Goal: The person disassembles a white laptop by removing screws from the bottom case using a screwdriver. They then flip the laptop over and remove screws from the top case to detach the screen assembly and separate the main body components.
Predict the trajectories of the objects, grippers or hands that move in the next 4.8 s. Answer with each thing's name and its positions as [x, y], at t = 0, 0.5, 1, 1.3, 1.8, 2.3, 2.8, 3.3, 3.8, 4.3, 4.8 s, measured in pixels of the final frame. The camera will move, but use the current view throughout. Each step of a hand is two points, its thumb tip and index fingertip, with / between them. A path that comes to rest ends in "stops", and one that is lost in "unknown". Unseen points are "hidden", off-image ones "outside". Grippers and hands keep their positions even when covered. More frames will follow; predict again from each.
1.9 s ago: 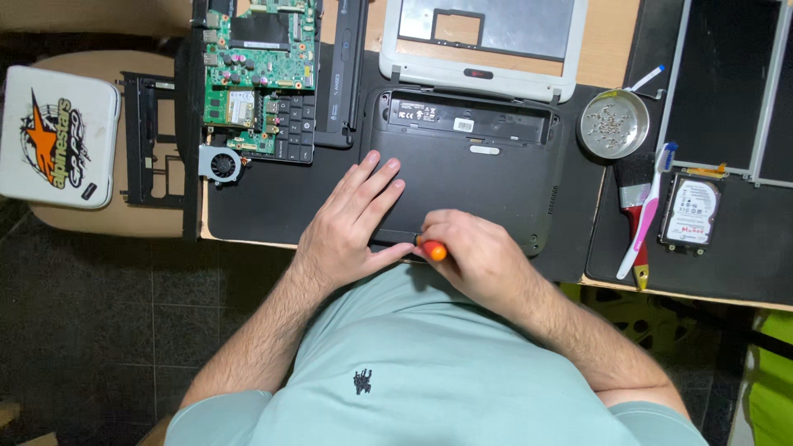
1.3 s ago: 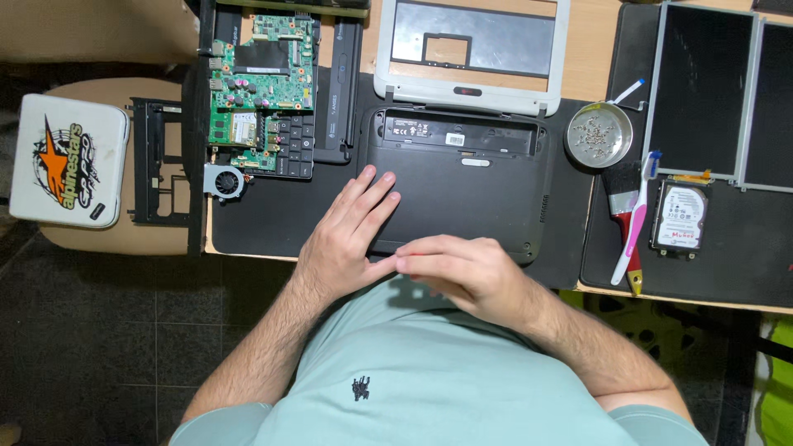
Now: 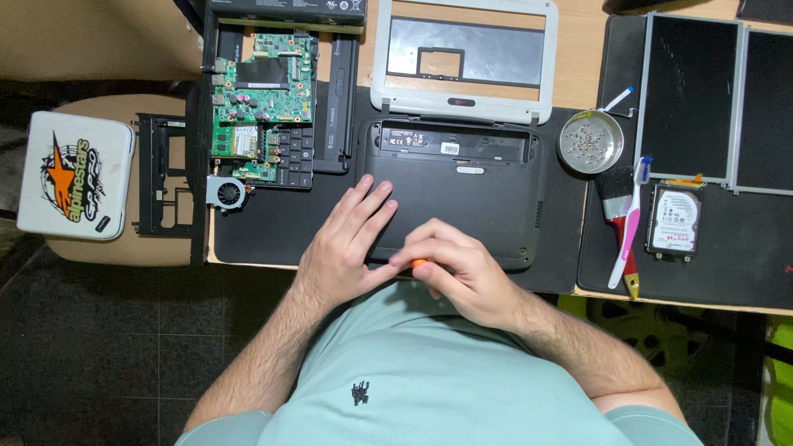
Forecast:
orange-handled screwdriver: [419, 264] [422, 265] [417, 263] [418, 267] [420, 266] [417, 263] [436, 244] [600, 182] [639, 150] [418, 222] [377, 240]
left hand: [407, 257]/[398, 205] [408, 258]/[401, 203] [408, 257]/[399, 204] [411, 259]/[400, 204] [409, 259]/[401, 204] [408, 256]/[399, 203] [414, 260]/[400, 203] [412, 260]/[397, 204] [411, 261]/[395, 202] [383, 260]/[361, 198] [385, 255]/[365, 202]
right hand: [417, 260]/[398, 265] [407, 281]/[413, 258] [418, 255]/[400, 264] [413, 260]/[403, 268] [407, 280]/[413, 256] [418, 251]/[397, 262] [439, 250]/[419, 237] [626, 184]/[624, 172] [618, 134]/[624, 138] [403, 236]/[412, 212] [369, 249]/[371, 231]

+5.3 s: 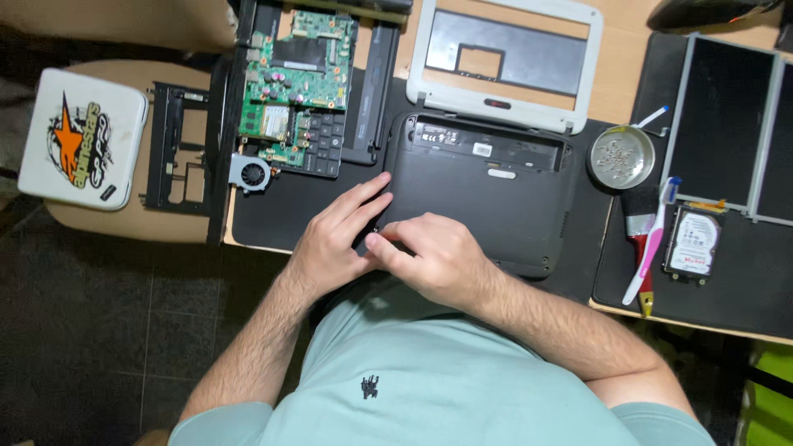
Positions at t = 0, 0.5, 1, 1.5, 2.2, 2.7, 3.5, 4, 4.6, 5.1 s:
orange-handled screwdriver: [394, 246] [385, 260] [384, 254] [390, 250] [391, 250] [382, 248] [388, 254] [383, 239] [417, 221] [680, 176]
left hand: [393, 244]/[394, 195] [397, 249]/[393, 197] [393, 247]/[391, 196] [390, 247]/[392, 198] [391, 247]/[392, 198] [393, 248]/[395, 197] [393, 249]/[393, 197] [403, 255]/[393, 198] stops
right hand: [380, 256]/[369, 237] [370, 272]/[370, 261] [375, 255]/[363, 255] [372, 264]/[372, 239] [370, 268]/[376, 244] [384, 237]/[360, 243] [370, 278]/[378, 245] [389, 231]/[362, 232] [415, 227]/[403, 211] [672, 161]/[703, 167]

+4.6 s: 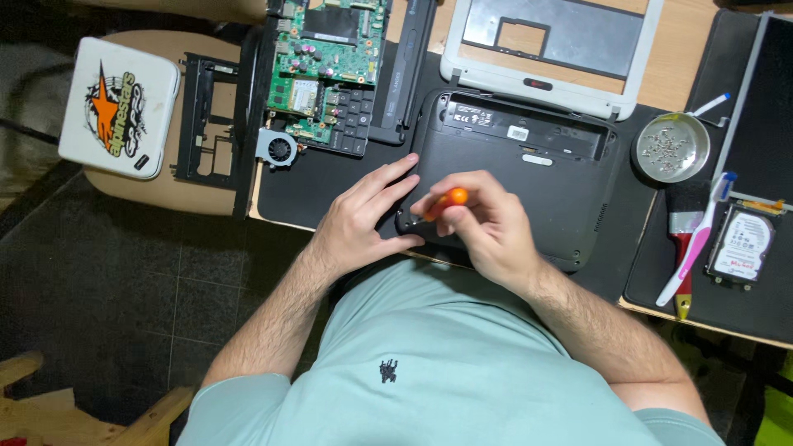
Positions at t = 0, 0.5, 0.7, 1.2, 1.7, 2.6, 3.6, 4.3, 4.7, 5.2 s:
orange-handled screwdriver: [445, 203] [743, 168] [763, 166] [779, 175] [648, 217] [770, 270] [646, 269] [622, 272] [621, 272] [615, 268]
small laptop with dark shell and white palm rest: [511, 181] [511, 181] [511, 181] [511, 181] [507, 190] [599, 269] [516, 217] [520, 207] stops
left hand: [429, 237]/[421, 179] [428, 238]/[421, 177] [427, 236]/[422, 178] [429, 221]/[416, 169] [443, 235]/[418, 180] [508, 301]/[526, 222] [422, 279]/[446, 214] [476, 1]/[471, 60] [594, 58]/outside [593, 52]/outside
right hand: [442, 209]/[430, 192] [734, 151]/[771, 159] [721, 151]/[772, 157] [755, 159]/[752, 157] [581, 232]/[625, 201] [726, 290]/[715, 242] [556, 316]/[625, 284] [553, 303]/[611, 229] [560, 305]/[620, 215] [558, 303]/[618, 213]

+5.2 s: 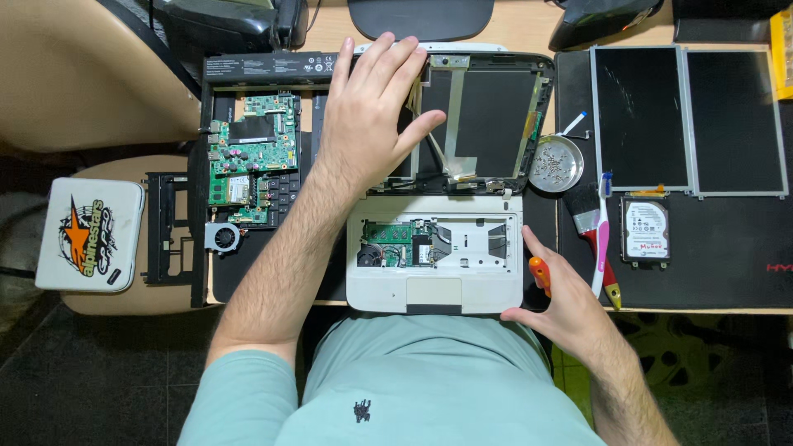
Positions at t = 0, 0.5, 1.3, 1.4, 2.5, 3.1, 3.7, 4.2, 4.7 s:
orange-handled screwdriver: [540, 275] [563, 244] [564, 208] [564, 208] [567, 217] [526, 219] [529, 237] [501, 248] [579, 243]
small laptop with dark shell and white palm rest: [436, 238] [425, 233] [425, 233] [425, 233] [425, 233] [425, 233] [425, 233] [427, 232] [426, 225]
left hand: [443, 112]/[422, 52] [416, 256]/[401, 206] [401, 276]/[379, 214] [402, 276]/[378, 214] [400, 275]/[378, 213] [399, 274]/[377, 214] [409, 305]/[381, 217] [404, 297]/[380, 229] [412, 307]/[399, 249]
right hand: [503, 319]/[529, 227] [545, 249]/[535, 242] [544, 202]/[571, 199] [545, 202]/[571, 199] [545, 215]/[551, 213] [535, 228]/[530, 221] [546, 252]/[532, 240] [476, 251]/[496, 249] [565, 238]/[602, 220]

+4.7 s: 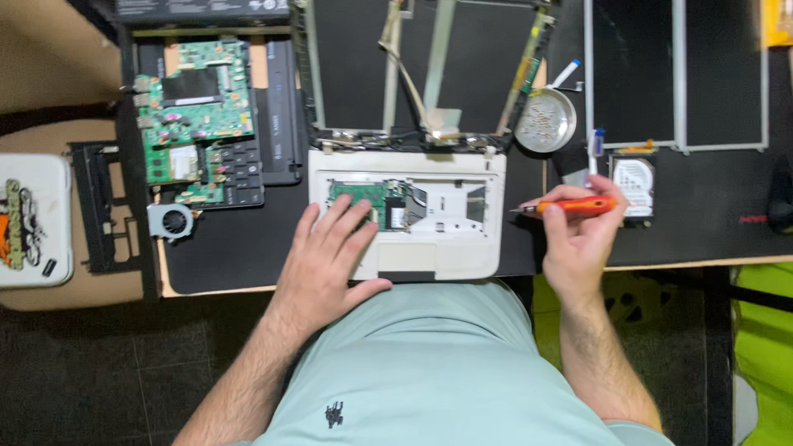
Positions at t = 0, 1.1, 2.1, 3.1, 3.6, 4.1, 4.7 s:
orange-handled screwdriver: [569, 207] [559, 202] [554, 199] [551, 200] [541, 193] [523, 216] [525, 228]
left hand: [396, 284]/[379, 223] [398, 276]/[376, 204] stops
right hand: [554, 202]/[594, 181] [538, 197]/[571, 190] [536, 192]/[568, 190] [531, 198]/[558, 189] [520, 193]/[543, 177] [519, 219]/[517, 201] [519, 217]/[505, 203]

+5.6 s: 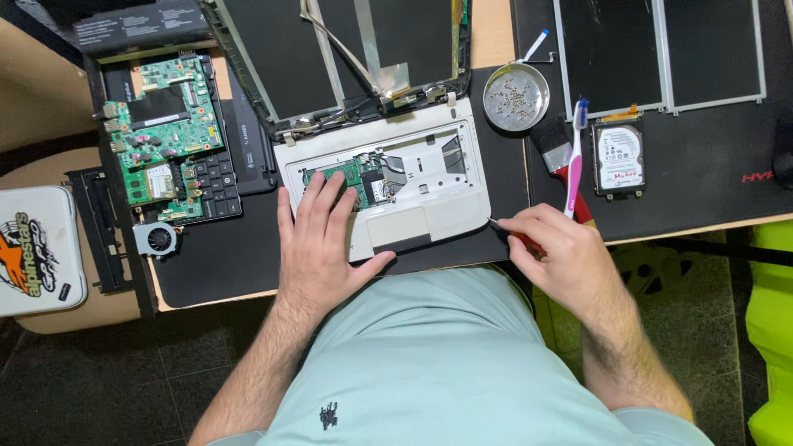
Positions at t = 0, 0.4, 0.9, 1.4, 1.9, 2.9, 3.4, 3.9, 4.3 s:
orange-handled screwdriver: [511, 232] [512, 235] [515, 236] [519, 237] [507, 233] [523, 155] [531, 111] [505, 249] [477, 252]
left hand: [395, 251]/[356, 189] [395, 252]/[359, 193] [392, 258]/[352, 202] [354, 247]/[343, 249] [357, 251]/[347, 250] [396, 223]/[393, 190] [411, 235]/[403, 207] [429, 244]/[415, 203] [431, 245]/[415, 203]
right hand: [513, 234]/[503, 225] [514, 235]/[504, 232] [505, 233]/[515, 231] [516, 241]/[501, 225] [515, 242]/[502, 224] [405, 223]/[408, 227] [521, 116]/[531, 107] [486, 247]/[483, 244] [470, 249]/[464, 254]

